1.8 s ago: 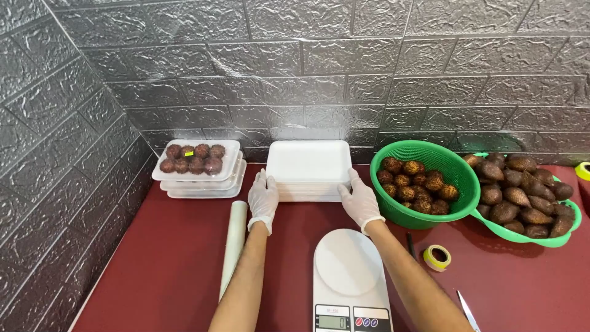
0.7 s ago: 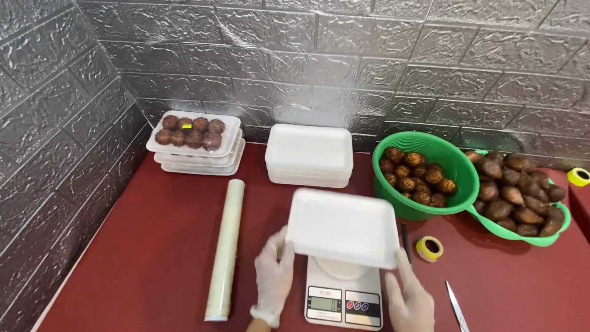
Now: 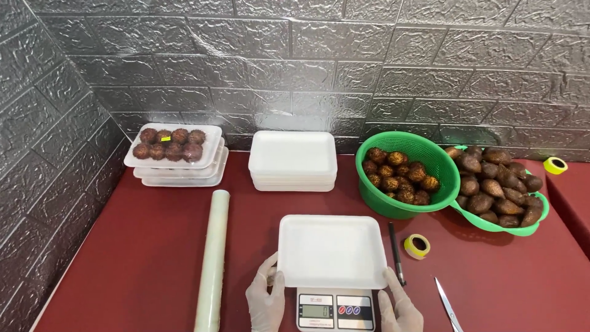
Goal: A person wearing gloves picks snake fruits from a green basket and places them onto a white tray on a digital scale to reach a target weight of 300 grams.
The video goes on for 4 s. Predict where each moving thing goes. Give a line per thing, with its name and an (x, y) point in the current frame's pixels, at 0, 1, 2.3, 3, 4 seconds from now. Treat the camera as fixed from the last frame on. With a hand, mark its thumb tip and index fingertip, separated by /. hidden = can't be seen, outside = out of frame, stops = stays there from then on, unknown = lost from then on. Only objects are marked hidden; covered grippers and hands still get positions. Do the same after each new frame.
black pen: (396, 254) (396, 254) (401, 243) hidden (416, 263)
yellow tape roll: (417, 246) (417, 246) (428, 248) (435, 251) (435, 251)
left hand: (277, 276)/(278, 255) (272, 232)/(269, 220) (277, 232)/(278, 220) (278, 236)/(278, 221) (280, 237)/(280, 221)
right hand: (384, 292)/(387, 271) (405, 233)/(394, 226) (401, 240)/(406, 242) (392, 244)/(394, 230) (384, 254)/(382, 233)

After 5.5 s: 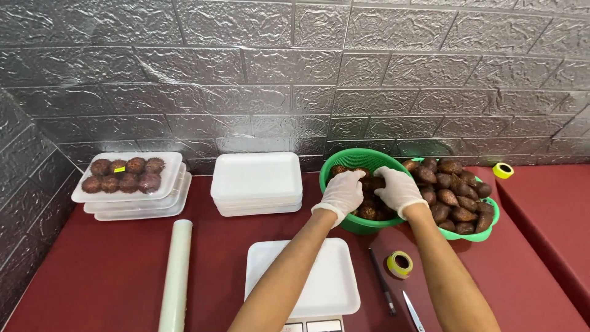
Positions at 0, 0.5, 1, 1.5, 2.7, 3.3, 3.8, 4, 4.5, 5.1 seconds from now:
small brown spiky fruit: hidden (358, 180) (321, 210) (301, 243) (295, 260) stops
left hand: (359, 183)/(365, 174) (360, 178)/(363, 168) (311, 199)/(322, 197) (299, 242)/(301, 226) (291, 270)/(297, 247) (294, 270)/(295, 244) (296, 269)/(297, 245) (296, 267)/(289, 241) (324, 234)/(320, 218) (367, 198)/(369, 192)
right hand: (377, 191)/(375, 174) (356, 190)/(363, 168) (320, 222)/(326, 198) (304, 256)/(304, 226) (305, 271)/(295, 248) (306, 269)/(297, 246) (305, 270)/(298, 246) (309, 268)/(303, 245) (377, 201)/(375, 189) (390, 200)/(390, 195)

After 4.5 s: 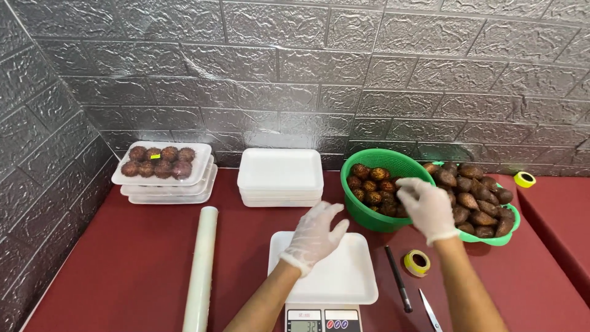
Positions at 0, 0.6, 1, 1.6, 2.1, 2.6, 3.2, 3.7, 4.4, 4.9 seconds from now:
large golden-brown spiky fruit: hidden (398, 184) (395, 183) (353, 209) (324, 246) (323, 268) (323, 273) stops
left hand: (347, 223)/(343, 208) (388, 193)/(390, 188) (386, 190)/(387, 171) (348, 212)/(347, 194) (317, 254)/(323, 231) (317, 280)/(317, 253) (317, 285)/(315, 260) (319, 286)/(313, 257) (317, 288)/(314, 260) (314, 287)/(315, 269)
right hand: (399, 195)/(397, 184) (410, 197)/(410, 193) (397, 192)/(404, 177) (357, 208)/(353, 193) (324, 261)/(320, 229) (325, 280)/(319, 256) (326, 287)/(316, 262) (325, 287)/(323, 261) (316, 249)/(315, 230) (316, 252)/(318, 240)

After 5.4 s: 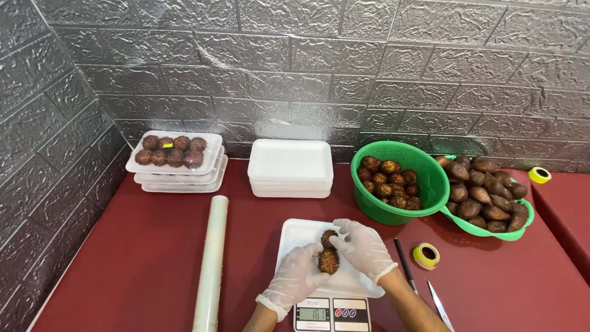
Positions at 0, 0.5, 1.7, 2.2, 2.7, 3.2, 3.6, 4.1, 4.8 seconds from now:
reddish-brown spiky fruit: hidden hidden hidden (391, 164) (358, 188) (324, 215) (314, 227) (310, 237) (313, 237)
left hand: (326, 277)/(322, 247) (355, 215)/(350, 205) (378, 171)/(384, 165) (389, 161)/(387, 154) (356, 186)/(357, 176) (320, 227)/(322, 205) (312, 237)/(312, 217) (309, 242)/(308, 224) (306, 242)/(310, 233)
right hand: (334, 238)/(335, 224) (406, 176)/(408, 169) (406, 177)/(406, 165) (395, 171)/(395, 153) (360, 197)/(357, 173) (326, 222)/(324, 203) (316, 240)/(315, 216) (316, 246)/(314, 228) (320, 243)/(312, 226)

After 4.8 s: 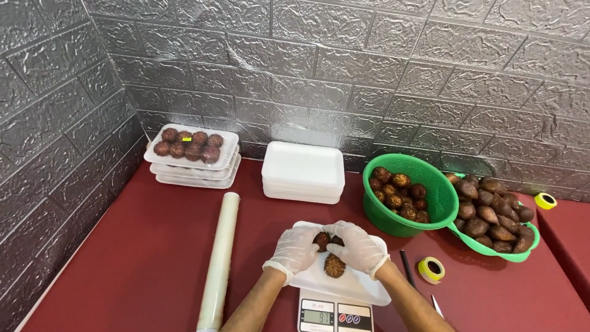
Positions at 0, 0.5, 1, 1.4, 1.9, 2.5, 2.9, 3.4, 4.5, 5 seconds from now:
golden-brown spiky fruit: (401, 181) (401, 181) (401, 181) (401, 181) (400, 177) (404, 175) (390, 188) (337, 234) (317, 267) (320, 267)
left hand: (314, 245)/(319, 237) (308, 243)/(317, 234) (319, 233)/(324, 217) (363, 201)/(366, 193) (390, 179)/(396, 174) (403, 175)/(400, 165) (386, 192)/(391, 175) (328, 243)/(338, 219) (308, 275)/(316, 253) (314, 277)/(318, 258)
right hand: (329, 247)/(322, 229) (336, 242)/(328, 227) (343, 234)/(336, 220) (381, 196)/(377, 186) (401, 187)/(402, 172) (403, 182)/(411, 169) (395, 202)/(401, 179) (339, 249)/(338, 221) (336, 281)/(333, 254) (342, 282)/(336, 252)

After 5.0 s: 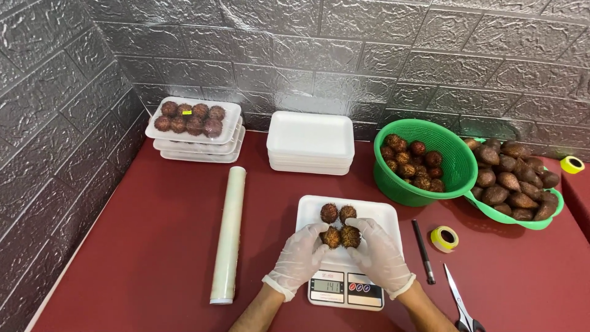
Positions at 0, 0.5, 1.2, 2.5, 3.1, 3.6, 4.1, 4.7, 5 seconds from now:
dark red spiky fruit: hidden hidden (409, 145) (391, 161) (336, 201) (308, 208) (316, 213) stops
left hand: (323, 247)/(327, 228) (321, 249)/(326, 226) (388, 163)/(388, 159) (384, 167)/(388, 148) (334, 207)/(335, 185) (310, 203)/(313, 193) (316, 209)/(319, 202) (318, 209)/(316, 199) (318, 215)/(316, 200)
right hand: (352, 251)/(346, 222) (360, 237)/(361, 220) (404, 151)/(407, 140) (389, 172)/(396, 147) (340, 213)/(343, 191) (329, 221)/(327, 200) (330, 222)/(329, 202) (330, 221)/(333, 202) (335, 220)/(333, 203)

